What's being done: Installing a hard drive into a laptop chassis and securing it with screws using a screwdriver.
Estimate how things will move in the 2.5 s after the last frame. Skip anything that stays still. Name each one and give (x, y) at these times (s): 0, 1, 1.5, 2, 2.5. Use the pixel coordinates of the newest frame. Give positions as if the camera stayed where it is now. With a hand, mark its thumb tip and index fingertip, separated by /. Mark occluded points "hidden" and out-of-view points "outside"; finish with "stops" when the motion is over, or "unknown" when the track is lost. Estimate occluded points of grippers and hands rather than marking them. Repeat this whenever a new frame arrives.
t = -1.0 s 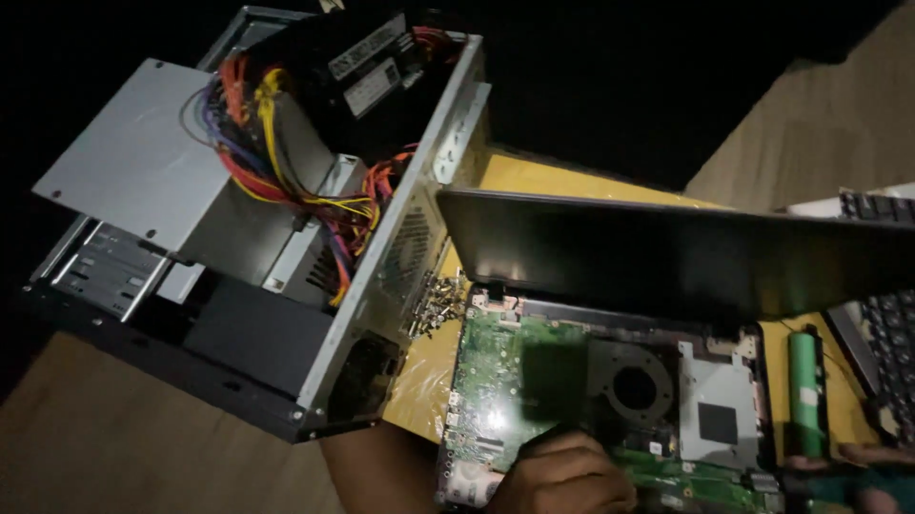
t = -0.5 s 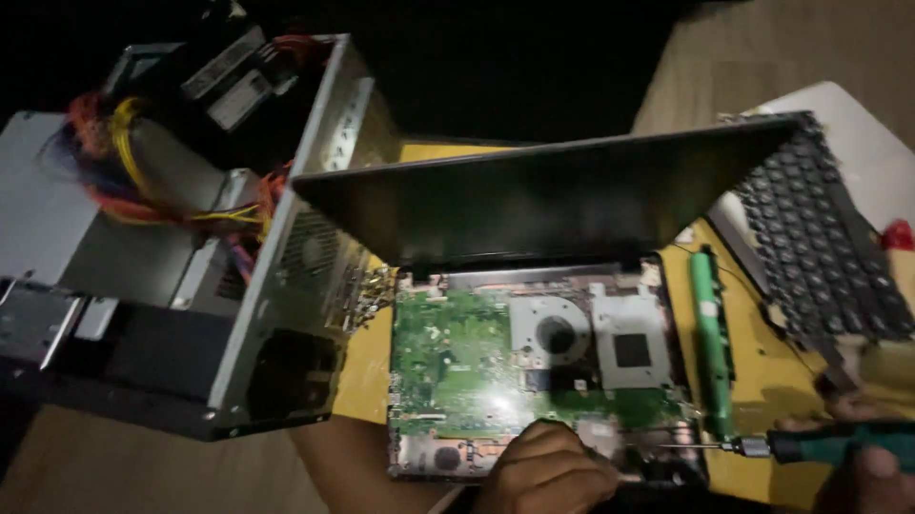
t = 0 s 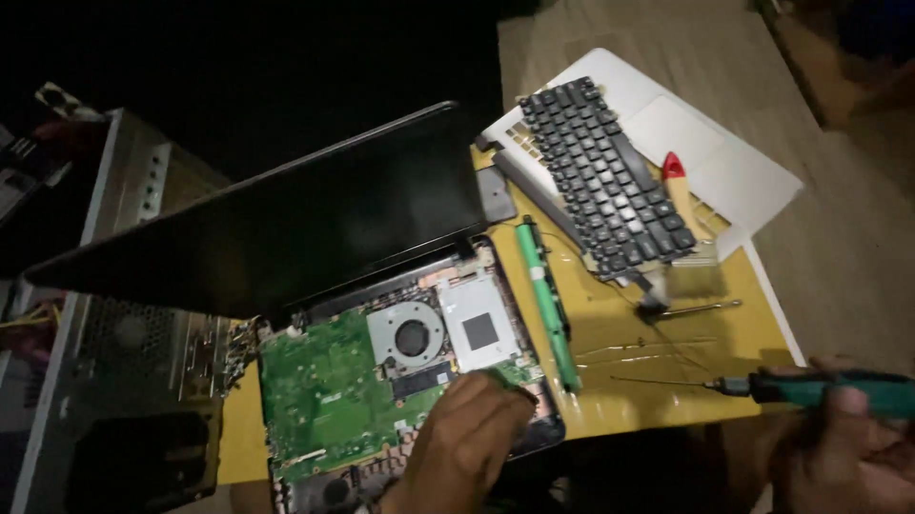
green-handled screwdriver: (795, 388) (824, 370) (812, 399) (599, 381) (592, 353)
small screw: hidden hidden (515, 361) (406, 391) (378, 402)
left hand: (530, 409)/(535, 408) (623, 341)/(623, 342) (516, 370)/(512, 357) (392, 395)/(382, 384) (377, 407)/(363, 397)
right hand: (844, 382)/(805, 388) (865, 375)/outside (878, 403)/outside (628, 340)/(590, 378) (626, 330)/(577, 332)

